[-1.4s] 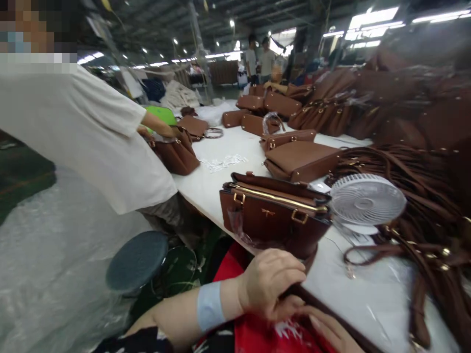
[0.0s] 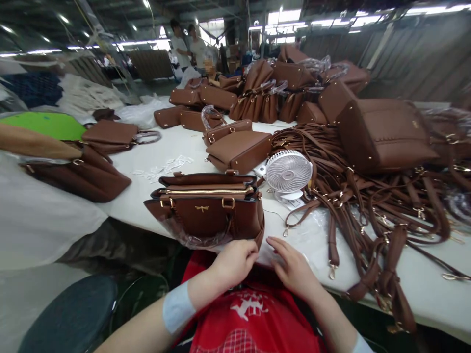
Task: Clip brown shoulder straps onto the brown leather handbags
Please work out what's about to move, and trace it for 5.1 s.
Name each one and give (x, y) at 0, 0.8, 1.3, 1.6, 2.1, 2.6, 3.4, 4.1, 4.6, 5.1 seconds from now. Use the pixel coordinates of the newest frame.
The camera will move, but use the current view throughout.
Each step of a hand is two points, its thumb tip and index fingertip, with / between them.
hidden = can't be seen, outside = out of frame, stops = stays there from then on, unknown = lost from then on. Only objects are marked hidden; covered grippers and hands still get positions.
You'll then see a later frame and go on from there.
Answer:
brown leather handbag: (206, 210) (206, 210) (206, 210) (206, 210) (206, 210) (206, 210) (206, 210) (214, 204) (201, 211) (192, 218)
brown shoulder strap: (390, 263) (390, 263) (392, 274) (391, 275) (391, 267) (315, 235) (186, 251) (159, 204) (185, 198) (190, 198)
left hand: (257, 255)/(255, 261) (269, 278)/(270, 274) (266, 276)/(267, 276) (266, 276)/(266, 277) (266, 277)/(267, 277) (280, 268)/(268, 216) (169, 236)/(174, 239) (150, 191)/(159, 198) (149, 197)/(153, 203) (141, 201)/(145, 202)
right hand: (278, 259)/(270, 238) (404, 256)/(395, 256) (399, 277)/(381, 268) (418, 273)/(406, 262) (397, 269)/(381, 263) (308, 222)/(309, 213) unknown

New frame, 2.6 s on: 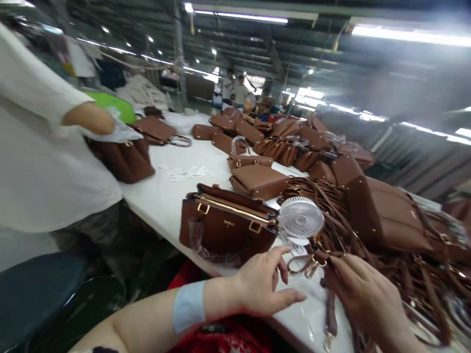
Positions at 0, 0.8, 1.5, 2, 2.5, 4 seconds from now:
brown leather handbag: (228, 227) (228, 227) (231, 223) (221, 225) (214, 229) (185, 261)
brown shoulder strap: (331, 284) (232, 257) (218, 209) (218, 209) (219, 210) (216, 243)
left hand: (304, 305)/(293, 251) (229, 239)/(221, 243) (186, 191)/(187, 200) (185, 196)/(185, 203) (180, 198)/(182, 200) (178, 205)/(181, 216)

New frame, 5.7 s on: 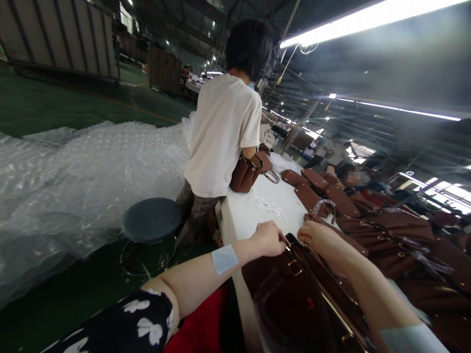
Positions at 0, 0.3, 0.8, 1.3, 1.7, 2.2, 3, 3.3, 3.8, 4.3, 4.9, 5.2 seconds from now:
brown shoulder strap: (320, 289) (320, 285) (320, 289) (320, 297) (318, 294) (315, 281) (313, 287) (312, 287) (311, 288) (308, 276) (311, 286) (313, 289)
left hand: (283, 244)/(286, 243) (286, 248)/(287, 248) (287, 249)/(290, 247) (286, 240)/(288, 241) (281, 236)/(282, 235) (279, 238)/(281, 240) (279, 234)/(280, 238) (279, 229)/(275, 232) (291, 228)/(285, 228) (295, 235)/(290, 233) (290, 240)/(290, 244) (288, 241)/(290, 246)
right hand: (300, 234)/(300, 243) (297, 235)/(298, 244) (296, 235)/(297, 244) (291, 239)/(287, 238) (288, 233)/(288, 240) (288, 225)/(287, 233) (282, 235)/(285, 238) (289, 234)/(290, 236) (307, 244)/(306, 249) (293, 240)/(290, 243) (291, 244)/(288, 247) (289, 244)/(287, 248)

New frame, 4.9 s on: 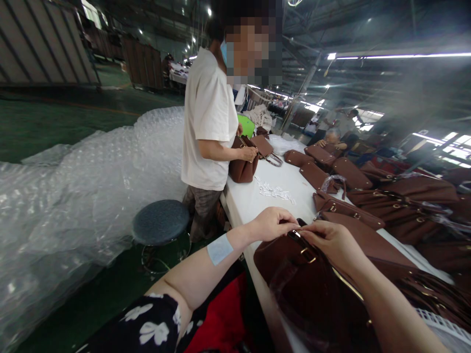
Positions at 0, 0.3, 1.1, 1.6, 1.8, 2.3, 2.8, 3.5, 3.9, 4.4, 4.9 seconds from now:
brown shoulder strap: (327, 275) (330, 277) (337, 295) (283, 289) (275, 276) (268, 286) (271, 268) outside (340, 337) (320, 320) (318, 322)
left hand: (299, 228)/(300, 232) (297, 229)/(300, 234) outside unknown
right hand: (301, 232)/(298, 234) (299, 232)/(297, 236) outside outside outside outside outside outside outside outside outside

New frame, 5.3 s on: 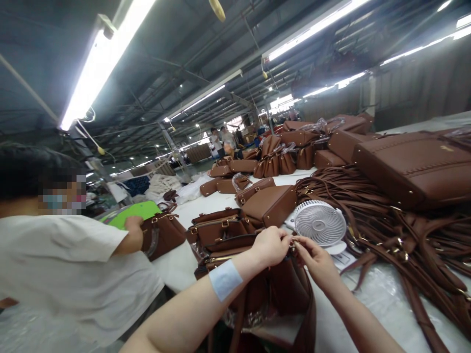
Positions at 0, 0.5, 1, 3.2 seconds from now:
brown shoulder strap: (238, 319) (237, 321) (235, 330) hidden
right hand: (295, 244)/(291, 241) (292, 247)/(293, 237) (294, 249)/(301, 240) unknown

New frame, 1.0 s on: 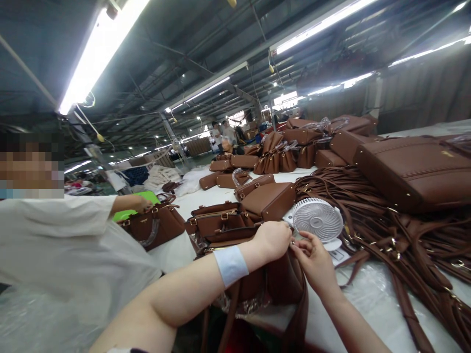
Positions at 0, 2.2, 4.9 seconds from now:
brown leather handbag: (219, 225) (219, 225) (214, 274)

